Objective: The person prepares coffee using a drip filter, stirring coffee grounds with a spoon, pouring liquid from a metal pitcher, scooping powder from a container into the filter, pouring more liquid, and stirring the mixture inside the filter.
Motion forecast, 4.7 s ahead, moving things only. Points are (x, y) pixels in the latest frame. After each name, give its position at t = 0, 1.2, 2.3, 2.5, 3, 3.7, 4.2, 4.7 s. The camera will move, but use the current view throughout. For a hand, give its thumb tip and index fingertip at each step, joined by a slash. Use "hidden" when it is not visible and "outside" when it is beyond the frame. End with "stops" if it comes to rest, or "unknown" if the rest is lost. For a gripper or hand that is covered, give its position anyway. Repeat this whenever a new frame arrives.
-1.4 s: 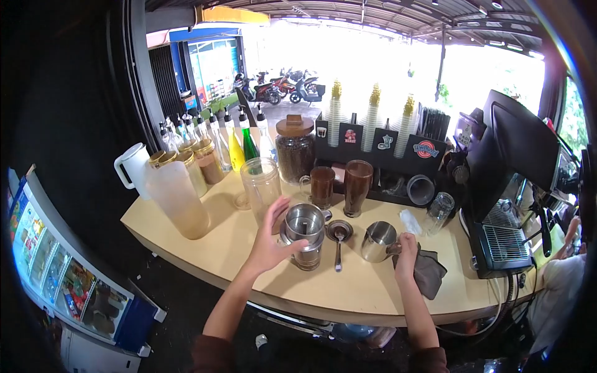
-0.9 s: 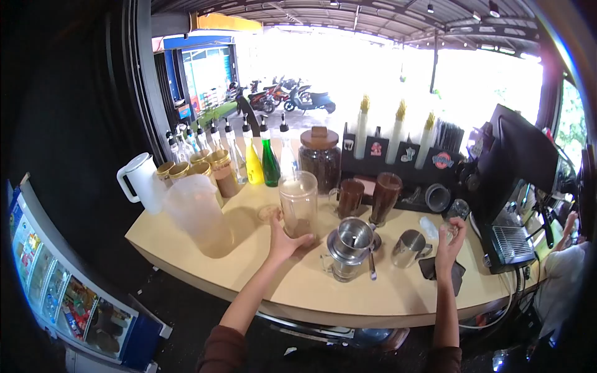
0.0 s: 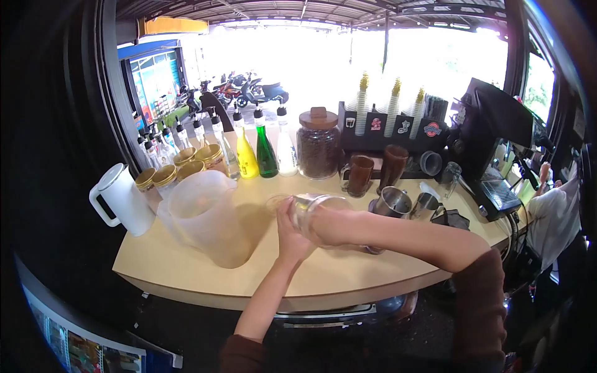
clear plastic powder jar: (314, 219) (315, 210) (313, 201) (314, 201) (311, 198) (303, 199) stops
white plastic scoop: hidden hidden (324, 205) (324, 204) (332, 180) (413, 189) (406, 196) (396, 193)
left hand: (324, 226)/(292, 198) (316, 228)/(289, 197) (315, 228)/(288, 198) (315, 229)/(289, 199) (317, 228)/(289, 201) (322, 227)/(302, 204) stops
right hand: (326, 239)/(316, 231) (323, 224)/(321, 218) (340, 202)/(333, 199) (343, 201)/(337, 202) (357, 174)/(355, 177) (439, 187)/(432, 181) (434, 192)/(426, 185) (425, 189)/(418, 182)

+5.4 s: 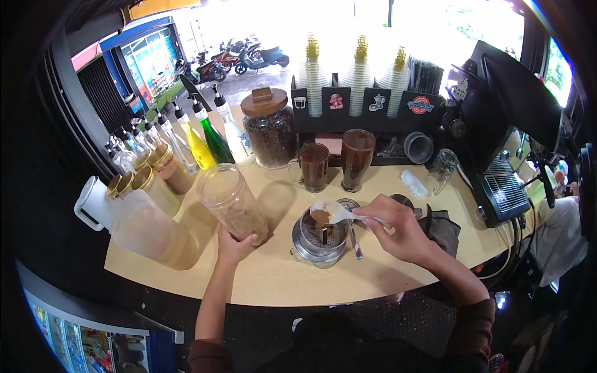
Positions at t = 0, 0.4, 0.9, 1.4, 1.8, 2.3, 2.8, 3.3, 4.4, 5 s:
white plastic scoop: (337, 213) (343, 206) (354, 206) (286, 176) (270, 199) (253, 224) stops
small steel pitcher: (401, 205) (401, 205) (401, 205) (401, 205) (401, 205) (401, 205) (408, 229) (418, 238) (382, 219) (358, 210)
left hand: (257, 234)/(240, 211) (257, 234)/(241, 212) (256, 235)/(239, 212) (260, 242)/(234, 210) (257, 239)/(231, 210) (241, 240)/(215, 220) (343, 248)/(307, 213) (341, 249)/(309, 215) (338, 256)/(312, 227) (338, 257)/(313, 225)
right hand: (368, 222)/(355, 210) (373, 219)/(363, 206) (383, 223)/(373, 211) (301, 189)/(292, 181) (243, 191)/(241, 183) (411, 201)/(410, 186) (415, 215)/(414, 222) (421, 220)/(423, 225) (402, 186)/(418, 185) (372, 185)/(393, 178)

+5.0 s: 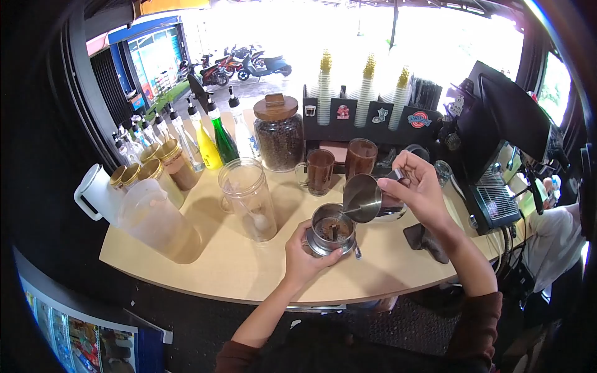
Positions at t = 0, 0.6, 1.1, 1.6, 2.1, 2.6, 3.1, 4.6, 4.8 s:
small steel pitcher: (371, 199) (371, 195) (377, 194) (372, 187) (379, 191) (396, 211) (404, 208) stops
metal spoon: (357, 250) (357, 250) (357, 250) (357, 250) (357, 250) (357, 250) (358, 241) (341, 221) (341, 219)
right hand: (379, 182)/(397, 178) (378, 180)/(397, 175) (384, 176)/(399, 173) (374, 168)/(391, 165) (388, 173)/(402, 172) (410, 201)/(415, 203) (363, 246)/(366, 237) (364, 221)/(357, 213) (364, 224)/(356, 218)

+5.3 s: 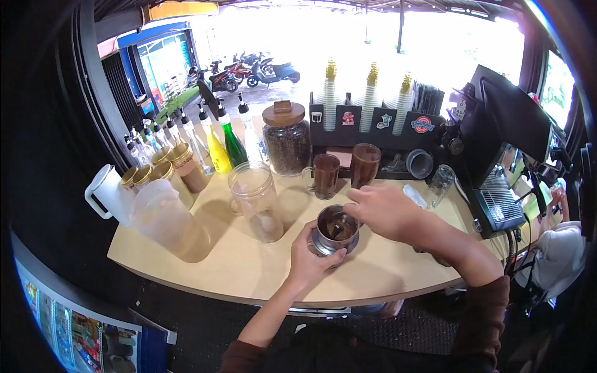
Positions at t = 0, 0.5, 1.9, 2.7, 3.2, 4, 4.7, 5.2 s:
steel drip coffee filter: (336, 230) (334, 230) (336, 229) (333, 228) (331, 225) (329, 224) (328, 221) (327, 217)
left hand: (345, 251)/(326, 222) (348, 247)/(328, 216) (351, 244)/(321, 219) (343, 250)/(328, 203) (337, 252)/(320, 196) (342, 243)/(322, 199) (331, 243)/(323, 199) (343, 238)/(322, 195)
right hand: (363, 216)/(360, 211) (358, 228)/(358, 220) (355, 228)/(354, 222) (354, 223)/(355, 218) (356, 223)/(352, 217) (354, 227)/(349, 220) (354, 222)/(346, 216) (345, 222)/(343, 209)

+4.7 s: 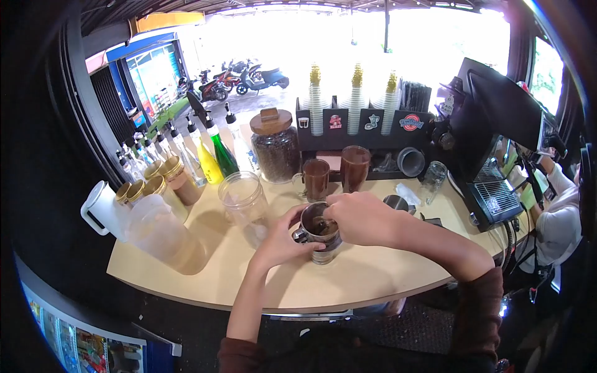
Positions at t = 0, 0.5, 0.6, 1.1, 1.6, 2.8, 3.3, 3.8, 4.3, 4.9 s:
steel drip coffee filter: (319, 227) (318, 224) (315, 222) (319, 218) (322, 221) (311, 210) (315, 209) (319, 216) (321, 219) (322, 221)
small steel pitcher: (396, 204) (396, 204) (396, 204) (396, 204) (396, 204) (396, 204) (396, 204) (396, 204) (395, 217) (387, 200)
metal spoon: (325, 222) (324, 224) (320, 227) (327, 222) (334, 221) (383, 201) (358, 225) (364, 234) stops
left hand: (324, 249)/(313, 205) (335, 243)/(311, 202) (333, 242)/(307, 199) (332, 242)/(307, 197) (333, 243)/(313, 199) (324, 229)/(297, 189) (329, 225)/(300, 186) (332, 233)/(304, 195) (334, 238)/(306, 197) (335, 239)/(308, 198)
right hand: (345, 227)/(337, 221) (336, 227)/(333, 214) (337, 233)/(332, 221) (345, 228)/(342, 223) (348, 228)/(347, 223) (395, 212)/(397, 205) (368, 235)/(367, 229) (416, 207)/(418, 199) (410, 210)/(408, 214) (398, 175)/(405, 180)

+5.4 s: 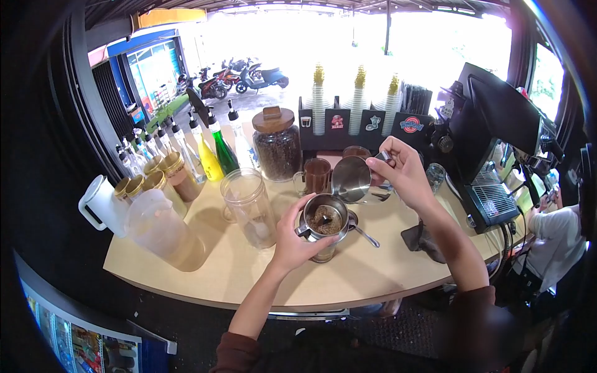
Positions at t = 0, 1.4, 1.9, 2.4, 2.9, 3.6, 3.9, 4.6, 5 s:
right hand: (368, 158)/(382, 161) (360, 164)/(378, 163) (354, 163)/(373, 160) (366, 161)/(385, 159) (357, 160)/(377, 159) (364, 158)/(382, 156) (362, 158)/(380, 158) (361, 174)/(378, 173) (368, 170)/(386, 169)

